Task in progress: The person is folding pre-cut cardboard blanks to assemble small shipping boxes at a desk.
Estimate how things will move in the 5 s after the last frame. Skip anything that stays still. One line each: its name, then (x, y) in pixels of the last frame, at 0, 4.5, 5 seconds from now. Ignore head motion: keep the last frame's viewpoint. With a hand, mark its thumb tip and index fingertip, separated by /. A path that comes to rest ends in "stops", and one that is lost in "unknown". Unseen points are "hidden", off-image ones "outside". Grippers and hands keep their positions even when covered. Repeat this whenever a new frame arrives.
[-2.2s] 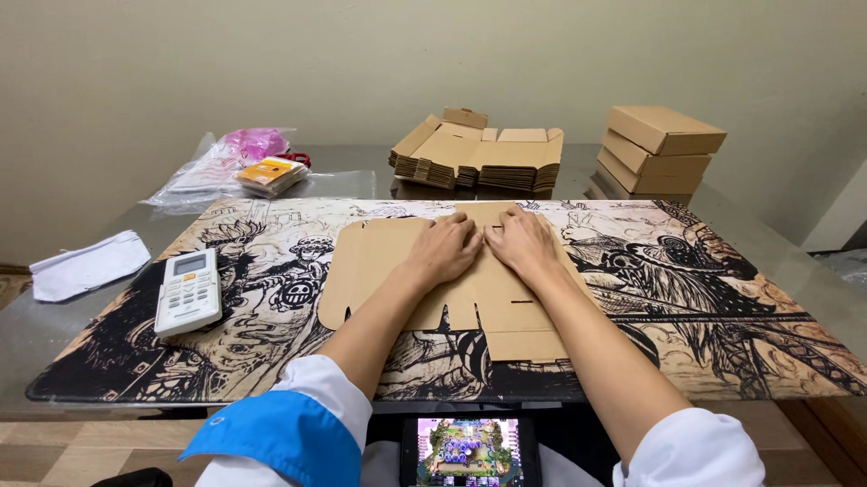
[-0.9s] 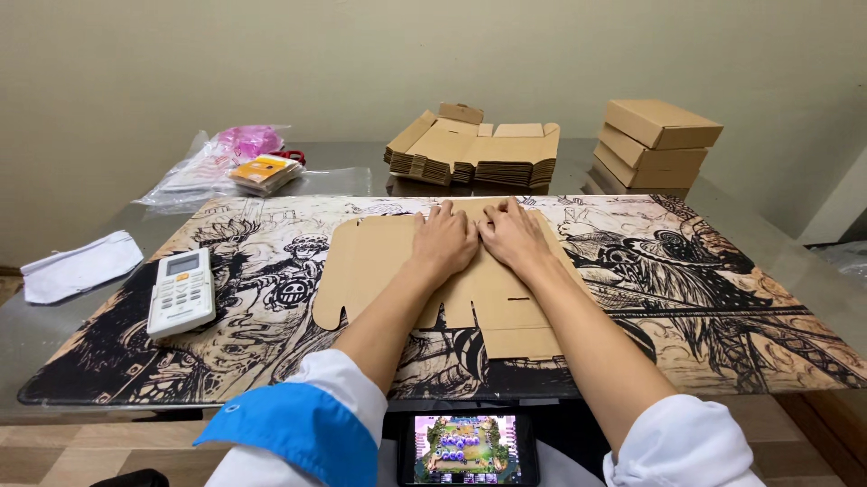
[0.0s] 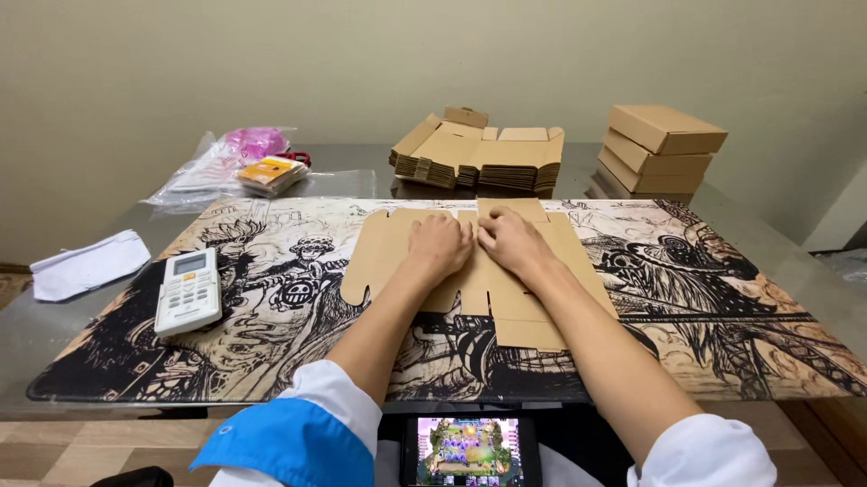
right hand: (479, 228)/(476, 229) (649, 56)/(606, 59) (514, 222)/(518, 214)

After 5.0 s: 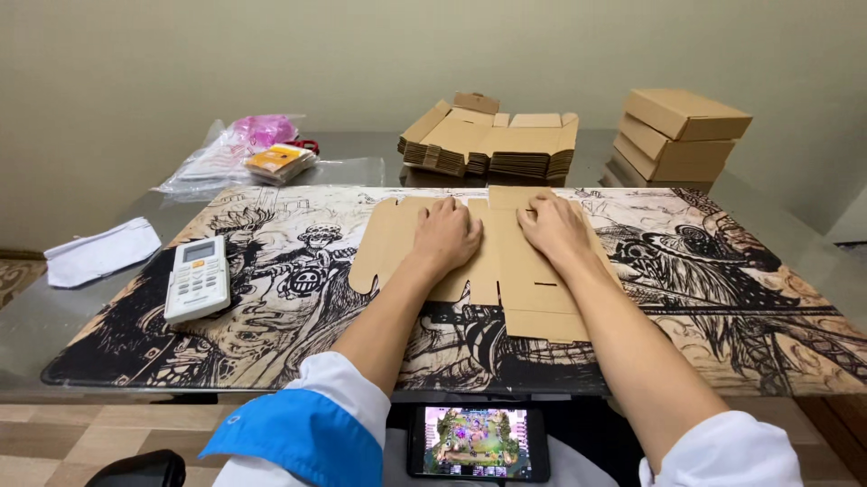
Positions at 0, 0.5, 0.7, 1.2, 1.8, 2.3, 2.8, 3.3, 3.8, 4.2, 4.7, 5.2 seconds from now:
right hand: (523, 215)/(527, 207) (520, 213)/(520, 208) (519, 213)/(521, 204) (505, 206)/(511, 200) (525, 213)/(534, 217) (524, 214)/(532, 219) (538, 211)/(542, 221) (545, 212)/(549, 218) (539, 212)/(544, 219) (533, 229)/(541, 208) (522, 218)/(527, 218) (492, 219)/(491, 219)

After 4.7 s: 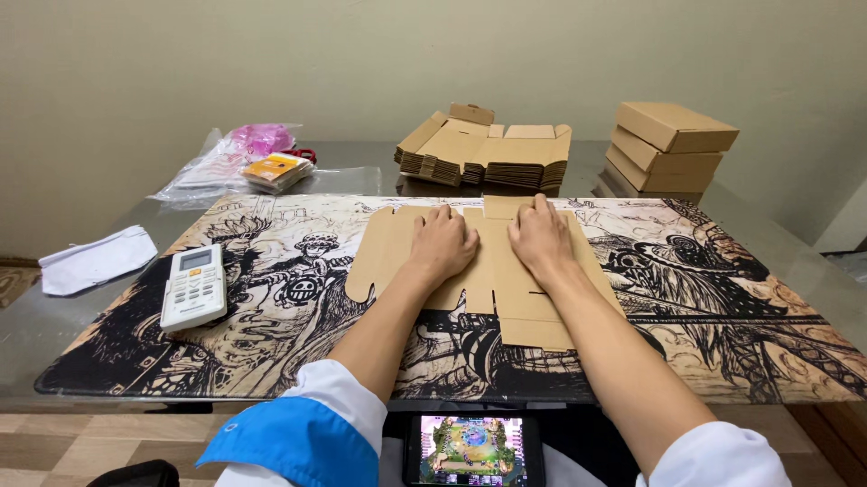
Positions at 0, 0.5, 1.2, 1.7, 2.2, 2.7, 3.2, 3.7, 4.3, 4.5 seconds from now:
left hand: (475, 232)/(459, 231) (474, 233)/(459, 230) (473, 234)/(458, 231) (473, 234)/(458, 232) (474, 234)/(459, 232) (468, 236)/(463, 220) (417, 227)/(409, 211) (416, 228)/(400, 212) stops
right hand: (517, 224)/(522, 224) (488, 225)/(487, 225) (478, 228)/(476, 227) (479, 229)/(475, 226) (479, 230)/(475, 231) (481, 228)/(478, 225) (480, 229)/(477, 227) (478, 230)/(478, 227) (409, 269)/(412, 241) (406, 270)/(403, 247)

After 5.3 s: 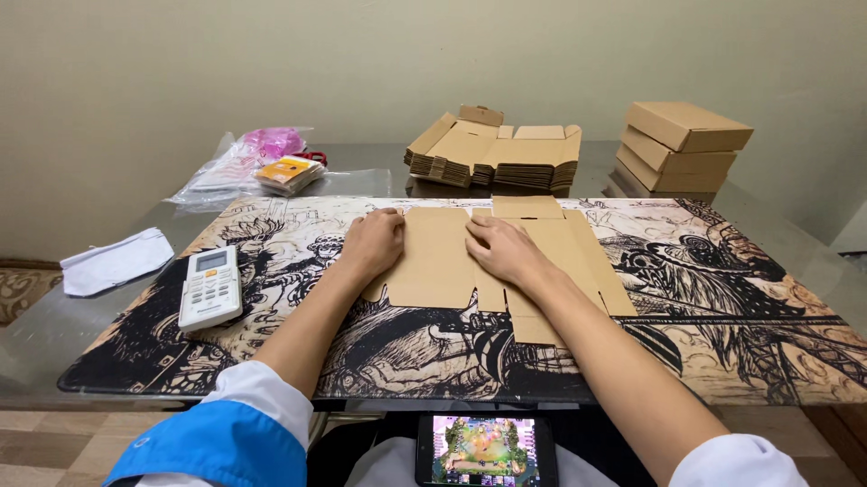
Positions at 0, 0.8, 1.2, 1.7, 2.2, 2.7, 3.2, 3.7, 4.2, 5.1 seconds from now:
flat brown cardboard box blank: (489, 260) (489, 260) (489, 260) (489, 260) (489, 260) (489, 260) (454, 281) (459, 294) (483, 123) (471, 189)
left hand: (399, 225)/(407, 227) (408, 252)/(409, 249) (400, 285)/(398, 244) (406, 289)/(396, 242) (403, 288)/(395, 243) (395, 268)/(392, 242) (344, 212)/(348, 211) (325, 197)/(333, 216) (358, 226)/(360, 234) (415, 202)/(401, 201)
right hand: (461, 238)/(461, 226) (483, 274)/(470, 249) (487, 278)/(471, 265) (484, 284)/(475, 266) (485, 279)/(473, 251) (511, 323)/(512, 276) (472, 446)/(459, 320) (531, 379)/(466, 333) (609, 24)/(640, 18) (527, 173)/(540, 172)

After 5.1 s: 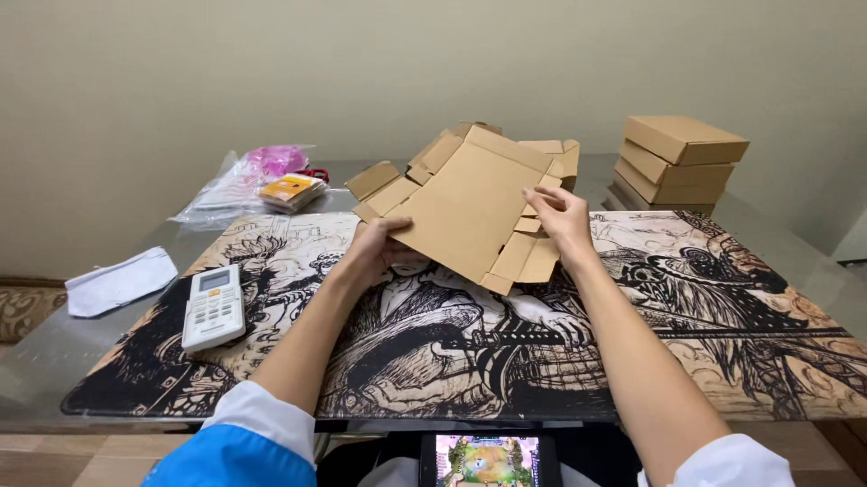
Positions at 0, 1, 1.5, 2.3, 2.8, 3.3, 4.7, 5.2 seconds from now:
flat brown cardboard box blank: (467, 206) (420, 147) (419, 142) (419, 137) (420, 136) (421, 139) (433, 147) (438, 152)
left hand: (412, 220)/(398, 218) (400, 198)/(385, 199) (401, 200)/(390, 196) (401, 199)/(394, 198) (401, 199)/(392, 198) (404, 196)/(391, 200) (417, 202)/(410, 205) (411, 202)/(406, 209)
right hand: (522, 189)/(535, 187) (484, 205)/(480, 217) (483, 205)/(481, 217) (479, 207)/(479, 216) (479, 207)/(479, 218) (482, 205)/(482, 219) (498, 200)/(498, 214) (500, 205)/(502, 219)

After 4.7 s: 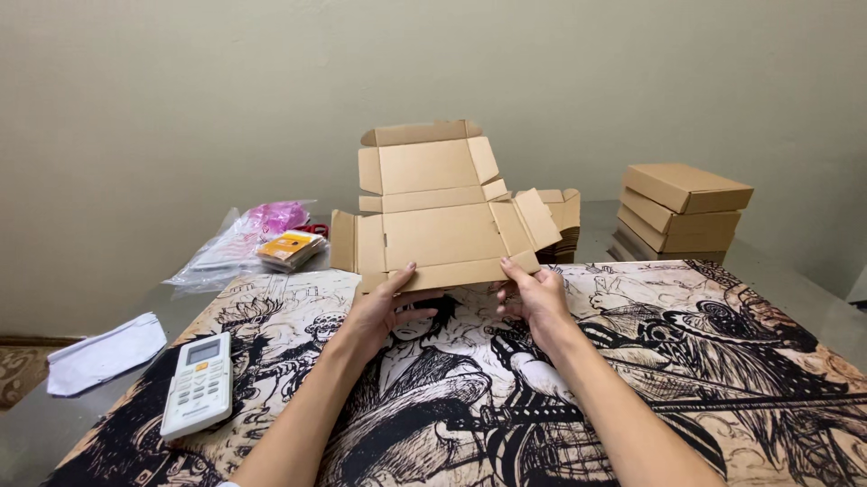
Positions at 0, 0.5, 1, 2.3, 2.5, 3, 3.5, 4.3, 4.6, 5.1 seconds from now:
left hand: (417, 265)/(411, 265) (412, 265)/(406, 270) (401, 266)/(396, 271) (395, 263)/(395, 268) (396, 263)/(397, 267) (396, 264)/(397, 266) (398, 263)/(398, 266) (391, 262)/(390, 266) stops

